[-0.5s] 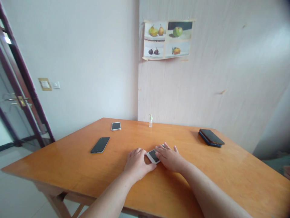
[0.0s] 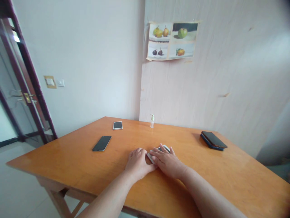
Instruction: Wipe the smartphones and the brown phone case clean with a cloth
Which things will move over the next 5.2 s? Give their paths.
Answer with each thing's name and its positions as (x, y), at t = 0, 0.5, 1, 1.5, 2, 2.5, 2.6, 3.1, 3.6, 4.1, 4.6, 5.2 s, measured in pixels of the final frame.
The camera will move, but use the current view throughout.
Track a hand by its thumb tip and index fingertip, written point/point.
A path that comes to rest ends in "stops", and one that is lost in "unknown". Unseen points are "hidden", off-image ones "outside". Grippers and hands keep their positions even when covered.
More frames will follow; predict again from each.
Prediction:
small grey-white cloth: hidden hidden hidden hidden (164, 150) (164, 150) (165, 150) (163, 150) (166, 150) (167, 151) (170, 147) (166, 148)
right hand: (154, 157)/(150, 152) (161, 151)/(159, 146) (161, 151)/(160, 145) (163, 153)/(161, 148) (163, 153)/(160, 148) (164, 152)/(161, 148) (165, 152)/(162, 147) (164, 153)/(160, 149) (168, 153)/(164, 149) (172, 152)/(168, 153) (174, 147)/(169, 146) (170, 147)/(168, 148)

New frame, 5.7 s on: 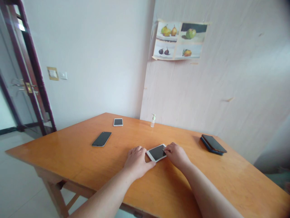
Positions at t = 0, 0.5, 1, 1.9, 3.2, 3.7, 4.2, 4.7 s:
small grey-white cloth: (165, 150) (160, 157) (162, 152) (165, 145) (150, 154) (161, 147) (170, 145) (159, 147)
left hand: (154, 163)/(148, 157) (155, 163)/(148, 157) (155, 161)/(147, 154) (147, 156)/(149, 148) (151, 156)/(151, 157) stops
right hand: (167, 151)/(165, 154) (163, 157)/(161, 158) (159, 157)/(157, 158) (169, 143)/(167, 143) (154, 150)/(152, 153) (164, 145)/(162, 149) (172, 142)/(170, 146) (162, 145)/(160, 149)

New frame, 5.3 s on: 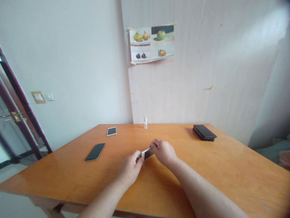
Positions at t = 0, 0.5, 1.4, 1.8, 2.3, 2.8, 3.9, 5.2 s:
small grey-white cloth: (151, 148) (154, 146) (159, 144) (143, 156) (151, 148) (161, 144) (157, 145) (160, 144)
right hand: (153, 145)/(153, 149) (144, 151)/(143, 155) (160, 142)/(159, 145) (146, 150)/(146, 154) (154, 145)/(153, 150) (162, 140)/(161, 145) stops

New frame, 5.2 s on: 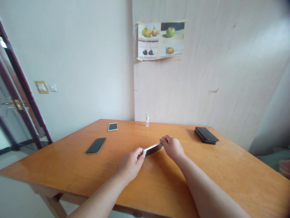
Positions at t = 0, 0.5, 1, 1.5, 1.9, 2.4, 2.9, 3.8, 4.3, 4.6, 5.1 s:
white smartphone: (153, 150) (153, 149) (153, 150) (153, 149) (153, 149) (152, 149) (153, 148) (145, 143) (147, 142) (147, 140) (146, 139)
small grey-white cloth: (161, 143) (149, 149) (149, 150) (155, 146) (160, 143) (148, 149) (163, 142) (156, 141) (157, 139) (154, 139) (155, 136)
left hand: (145, 155)/(145, 157) (144, 155)/(144, 157) (145, 154)/(144, 157) (145, 155)/(144, 157) (145, 155)/(144, 157) (144, 155)/(144, 157) (144, 155)/(144, 156) (137, 147)/(136, 142) (148, 151)/(139, 132) (152, 146)/(147, 131) (151, 144)/(145, 132)
right hand: (162, 139)/(161, 145) (152, 145)/(151, 150) (151, 145)/(150, 150) (157, 142)/(156, 148) (160, 139)/(160, 145) (151, 145)/(151, 150) (163, 137)/(162, 143) (157, 139)/(157, 145) (157, 138)/(157, 143) (155, 138)/(156, 143) (157, 138)/(153, 139)

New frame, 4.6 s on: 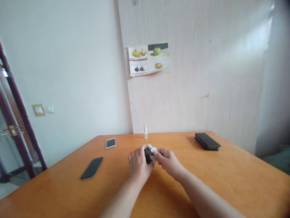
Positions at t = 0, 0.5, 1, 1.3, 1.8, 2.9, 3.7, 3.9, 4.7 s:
white smartphone: (147, 155) (146, 154) (148, 155) (151, 157) (153, 159) (152, 159) (150, 158) (151, 159) (152, 160)
small grey-white cloth: (154, 153) (154, 150) (154, 154) (156, 152) (156, 150) (156, 152) (157, 160) (156, 162) (157, 163)
left hand: (153, 161)/(146, 145) (152, 159)/(144, 146) (152, 162)/(150, 148) (153, 164)/(152, 149) (154, 165)/(154, 150) (154, 165)/(154, 150) (155, 167)/(153, 150) (156, 169)/(156, 151) (157, 171)/(158, 151)
right hand: (155, 152)/(157, 158) (156, 152)/(153, 153) (154, 153)/(157, 155) (156, 151)/(159, 153) (156, 150)/(159, 153) (156, 152)/(159, 154) (156, 164)/(151, 149) (156, 165)/(150, 151) (156, 163)/(154, 154)

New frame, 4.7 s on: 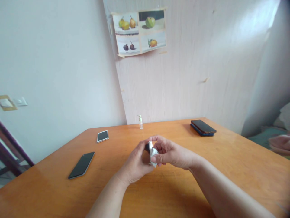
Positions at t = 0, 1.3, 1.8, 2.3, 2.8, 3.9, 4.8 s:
small grey-white cloth: (154, 157) (156, 150) (156, 150) (154, 156) (156, 151) (154, 144) (153, 150)
right hand: (153, 158)/(150, 146) (156, 141)/(156, 144) (154, 143)/(158, 143) (151, 155)/(149, 146) (153, 140)/(154, 148) (156, 139)/(158, 144) (151, 150)/(153, 148)

